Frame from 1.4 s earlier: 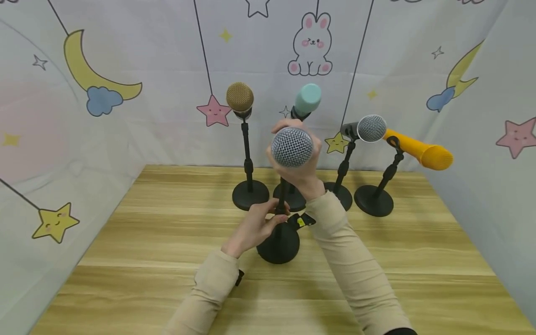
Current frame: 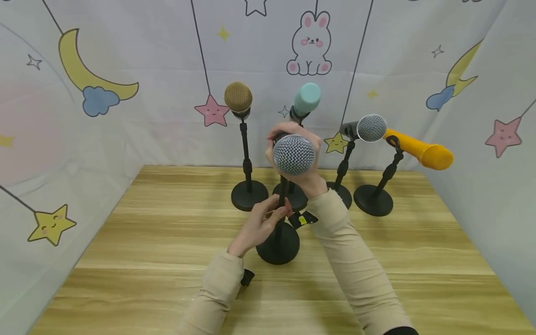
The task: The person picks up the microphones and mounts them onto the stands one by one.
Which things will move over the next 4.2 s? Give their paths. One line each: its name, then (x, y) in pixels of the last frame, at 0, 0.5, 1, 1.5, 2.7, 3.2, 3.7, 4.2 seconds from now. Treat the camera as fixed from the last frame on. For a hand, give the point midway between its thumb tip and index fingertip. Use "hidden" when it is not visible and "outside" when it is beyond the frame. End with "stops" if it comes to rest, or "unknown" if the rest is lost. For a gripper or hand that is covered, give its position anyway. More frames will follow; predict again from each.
left hand: (285, 208) (285, 209) (285, 209) (285, 209) (285, 210) (285, 222) (284, 232) (283, 230)
right hand: (265, 136) (262, 135) (260, 140) (262, 141) (290, 160) (288, 180) (276, 206) (272, 213)

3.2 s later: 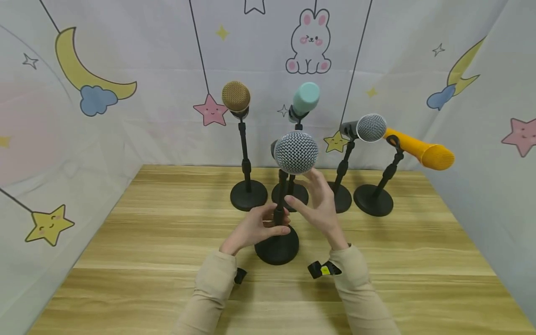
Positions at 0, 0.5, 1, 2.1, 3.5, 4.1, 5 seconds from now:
black microphone with silver mesh head: (291, 151) (291, 151) (291, 151) (291, 151) (291, 151) (292, 153) (286, 186)
left hand: (284, 222) (283, 232) (282, 230) (282, 230) (281, 233) stops
right hand: (287, 180) (274, 206) (271, 214) stops

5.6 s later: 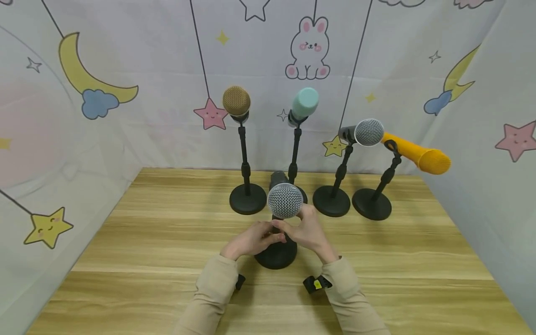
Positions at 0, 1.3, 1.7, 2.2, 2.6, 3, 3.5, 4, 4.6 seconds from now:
black microphone with silver mesh head: (283, 195) (284, 195) (284, 195) (283, 195) (274, 196) (254, 195) (232, 192) (213, 183) (199, 165)
black microphone stand with round base: (276, 238) (276, 239) (277, 239) (276, 239) (271, 238) (258, 236) (242, 232) (226, 222) (213, 205)
left hand: (280, 236) (276, 238) (276, 238) (278, 238) (273, 240) (262, 234) (246, 237) (232, 229) (219, 212)

